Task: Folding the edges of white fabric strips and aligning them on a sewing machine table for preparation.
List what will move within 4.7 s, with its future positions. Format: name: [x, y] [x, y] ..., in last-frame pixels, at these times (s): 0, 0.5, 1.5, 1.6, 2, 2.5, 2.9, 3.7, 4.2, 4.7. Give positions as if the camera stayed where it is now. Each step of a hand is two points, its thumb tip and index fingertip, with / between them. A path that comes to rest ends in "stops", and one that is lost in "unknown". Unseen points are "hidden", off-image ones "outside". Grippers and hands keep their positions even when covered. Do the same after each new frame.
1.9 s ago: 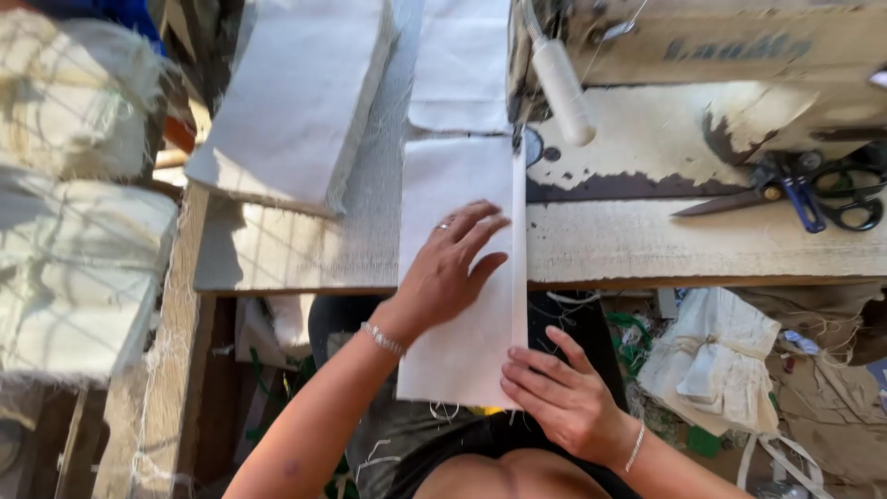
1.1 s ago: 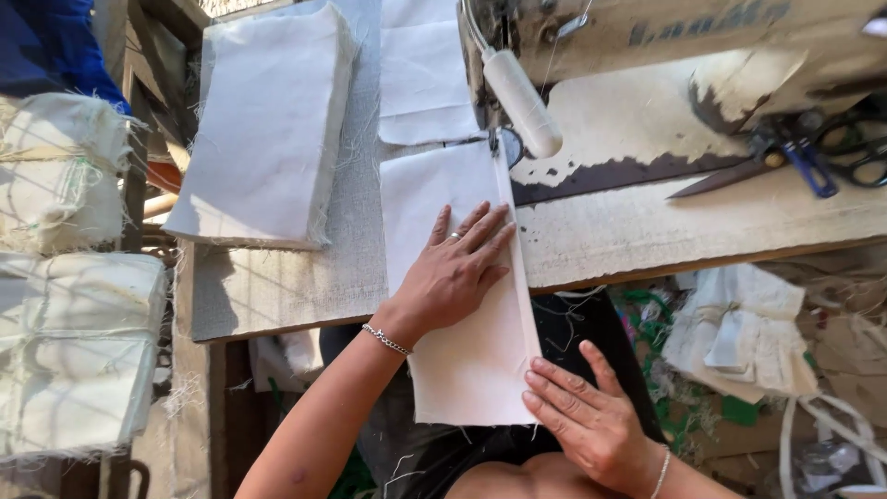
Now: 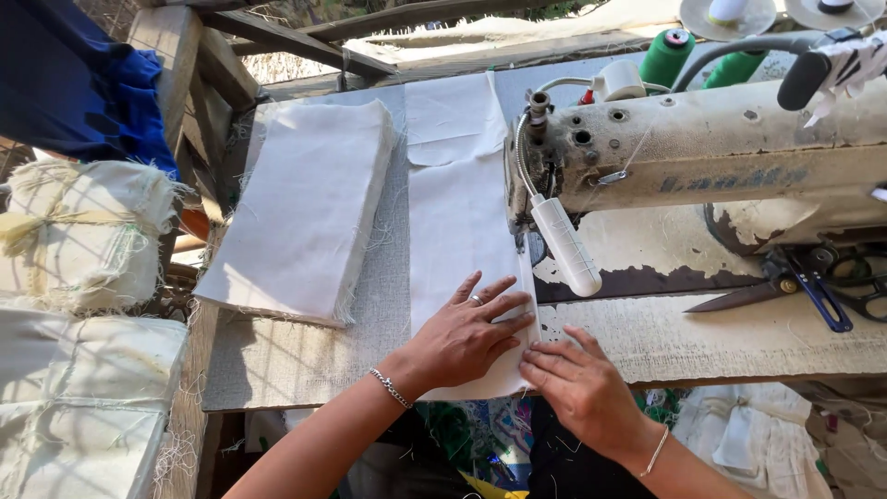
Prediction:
white fabric strip: [468, 274] [463, 264] [465, 260] [464, 256] [469, 228] [468, 165] [466, 150] [450, 174] stops
white fabric strip: [302, 205] [302, 205] [302, 205] [302, 205] [302, 205] [302, 205] [302, 205] [290, 217] [367, 340] [464, 335]
left hand: [517, 341]/[535, 316] [511, 342]/[529, 314] [515, 394]/[538, 357] [514, 393]/[538, 355] [514, 365]/[536, 339] [509, 289]/[528, 266] [501, 268]/[518, 239] [321, 242]/[320, 251] [400, 412]/[401, 406] [402, 416]/[401, 402]
right hand: [531, 379]/[518, 367] [537, 374]/[531, 349] [543, 405]/[539, 358] [540, 406]/[537, 358] [539, 385]/[538, 341] [529, 307]/[528, 262] [531, 286]/[531, 244] unknown

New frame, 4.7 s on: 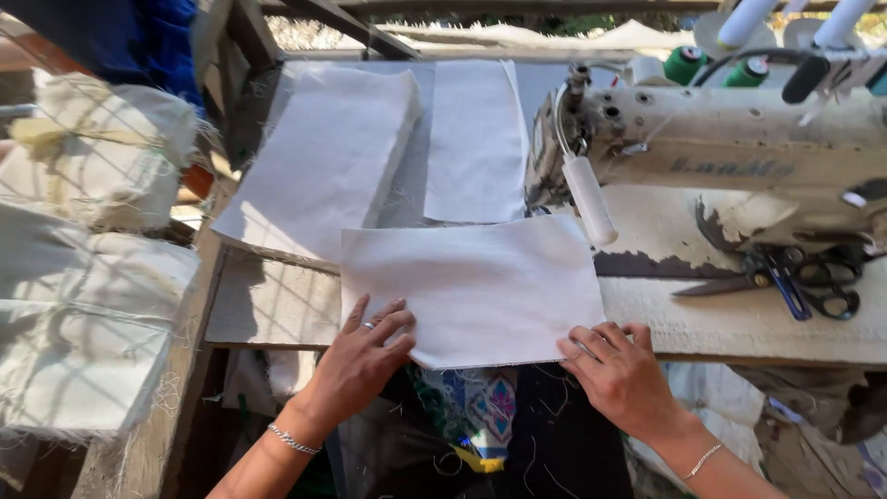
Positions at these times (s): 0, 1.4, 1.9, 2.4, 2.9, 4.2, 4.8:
white fabric strip: [471, 291] [466, 282] [441, 307] [456, 321] [477, 321] [477, 305] [474, 320]
left hand: [405, 360]/[407, 344] [523, 337]/[540, 333] [498, 344]/[511, 339] [515, 319]/[525, 291] [531, 297]/[533, 263] [507, 410]/[498, 410] [524, 436]/[518, 430]
right hand: [563, 356]/[559, 343] [590, 340]/[598, 342] [570, 321]/[593, 325] [543, 256]/[550, 249] [559, 262]/[532, 251] [511, 394]/[504, 384] [517, 422]/[517, 427]

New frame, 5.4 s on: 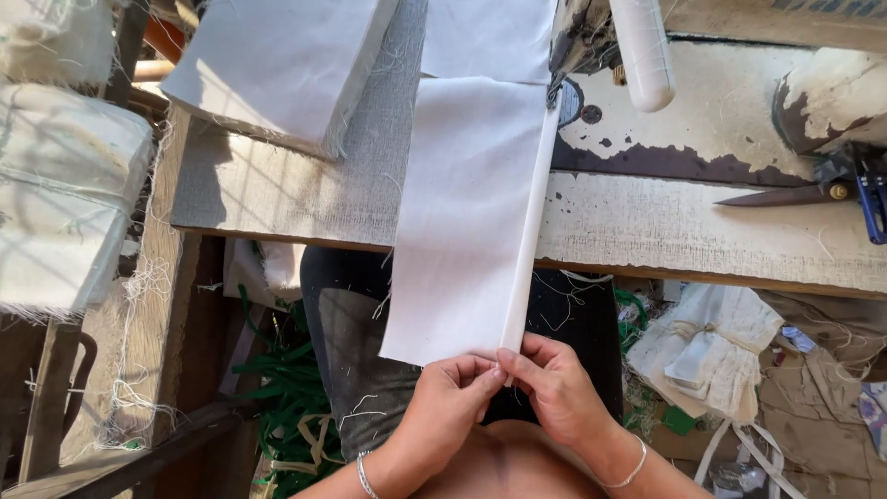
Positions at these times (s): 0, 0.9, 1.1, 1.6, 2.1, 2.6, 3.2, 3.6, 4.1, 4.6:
left hand: [504, 368]/[506, 383] [500, 370]/[497, 390] [505, 369]/[495, 387] [495, 373]/[453, 413] [502, 378]/[503, 391] [498, 378]/[452, 418] [511, 360]/[492, 377] [518, 392]/[513, 406] [504, 218]/[515, 172] [531, 265]/[567, 212]
right hand: [503, 350]/[488, 349] [529, 348]/[526, 331] [511, 377]/[505, 362] [519, 383]/[509, 367] [515, 382]/[525, 366] [539, 382]/[546, 383] [499, 389]/[508, 379] [523, 384]/[508, 365] stops

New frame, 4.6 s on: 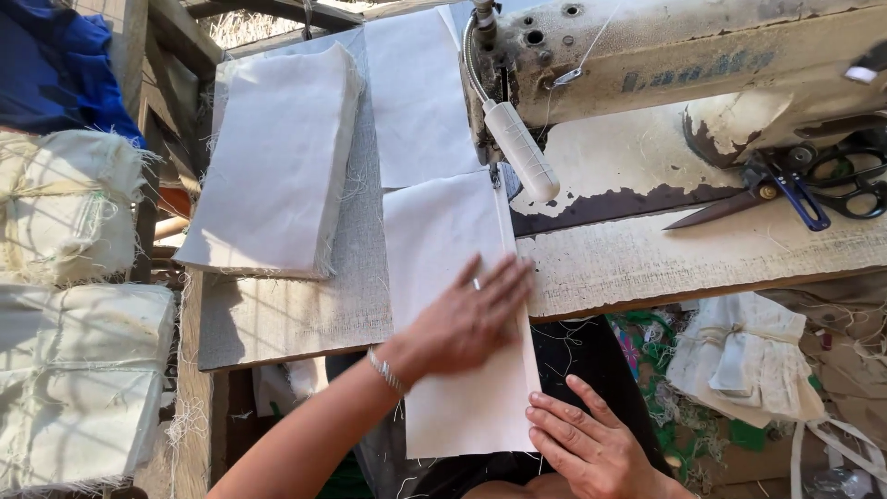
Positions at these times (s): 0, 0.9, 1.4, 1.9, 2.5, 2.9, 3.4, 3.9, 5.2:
white fabric strip: [459, 313] [454, 254] [444, 191] [441, 145] [435, 114] [428, 101] stops
white fabric strip: [269, 159] [269, 159] [269, 159] [269, 159] [269, 159] [269, 159] [282, 164] [288, 161] [407, 263]
left hand: [519, 333]/[537, 278] [495, 284]/[513, 262] [504, 264]/[515, 240] [498, 248]/[507, 222] [488, 227]/[503, 204] [446, 190]/[454, 165] [325, 198]/[313, 201] [316, 189]/[313, 197] [375, 346]/[377, 335]
right hand: [545, 450]/[527, 437] [531, 365]/[518, 356] [522, 286]/[508, 272] [512, 237]/[502, 230] [509, 230]/[505, 207] [509, 221]/[508, 190] [507, 221]/[507, 194] [505, 220]/[506, 193] [530, 297]/[527, 298]

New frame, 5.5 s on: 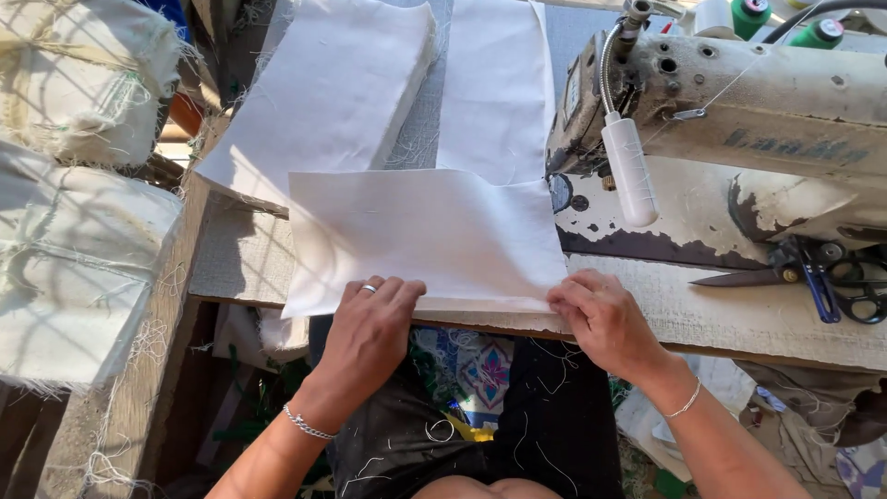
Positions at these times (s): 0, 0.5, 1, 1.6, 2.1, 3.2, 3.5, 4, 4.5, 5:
white fabric strip: [424, 241] [421, 243] [417, 247] [416, 241] [442, 294] [493, 261] [504, 254] [490, 279] [488, 306] [488, 304]
left hand: [412, 307]/[426, 292] [498, 311]/[513, 306] [493, 317]/[507, 311] [472, 303]/[486, 293] [508, 298]/[532, 274] [547, 244]/[553, 217] [541, 278]/[540, 275] [515, 393]/[498, 379] [517, 411]/[520, 419] [518, 437]/[515, 450]
right hand: [550, 304]/[548, 302] [553, 315]/[548, 305] [553, 320]/[553, 313] [551, 292]/[569, 301] [551, 228]/[581, 222] [568, 229]/[547, 203] [568, 294]/[564, 288] [515, 377]/[511, 371] [520, 397]/[507, 392] [519, 423]/[504, 424]

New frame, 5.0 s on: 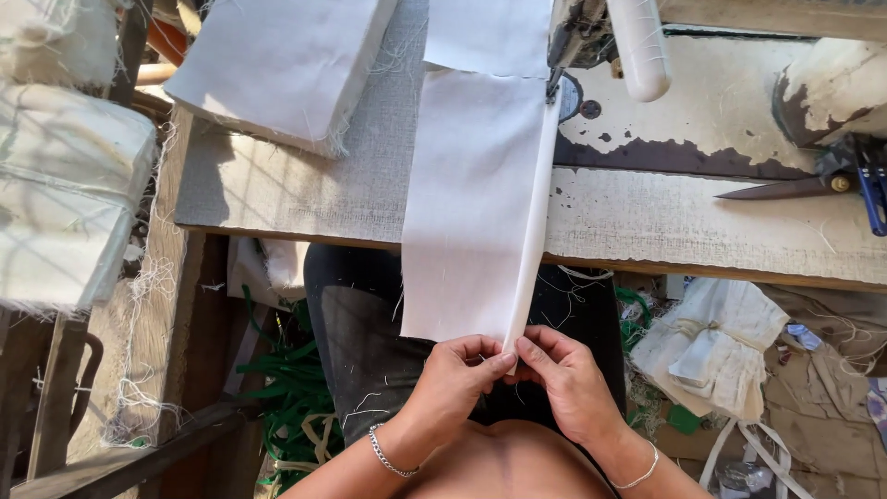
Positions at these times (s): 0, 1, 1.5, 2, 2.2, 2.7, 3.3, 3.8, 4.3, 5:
left hand: [515, 354]/[511, 367] [504, 359]/[509, 384] [504, 362]/[514, 375] [507, 364]/[495, 391] [519, 396]/[514, 423] [484, 206]/[493, 158] [534, 215]/[549, 161] [510, 259]/[527, 241] [538, 190]/[551, 145] [516, 213]/[543, 194]
right hand: [517, 342]/[502, 343] [502, 347]/[507, 358] [504, 350]/[506, 365] [514, 364]/[500, 349] [523, 370]/[509, 353] [529, 370]/[518, 364] [536, 376]/[521, 361] [527, 374]/[515, 359] [532, 375]/[520, 362] [525, 353]/[512, 337]

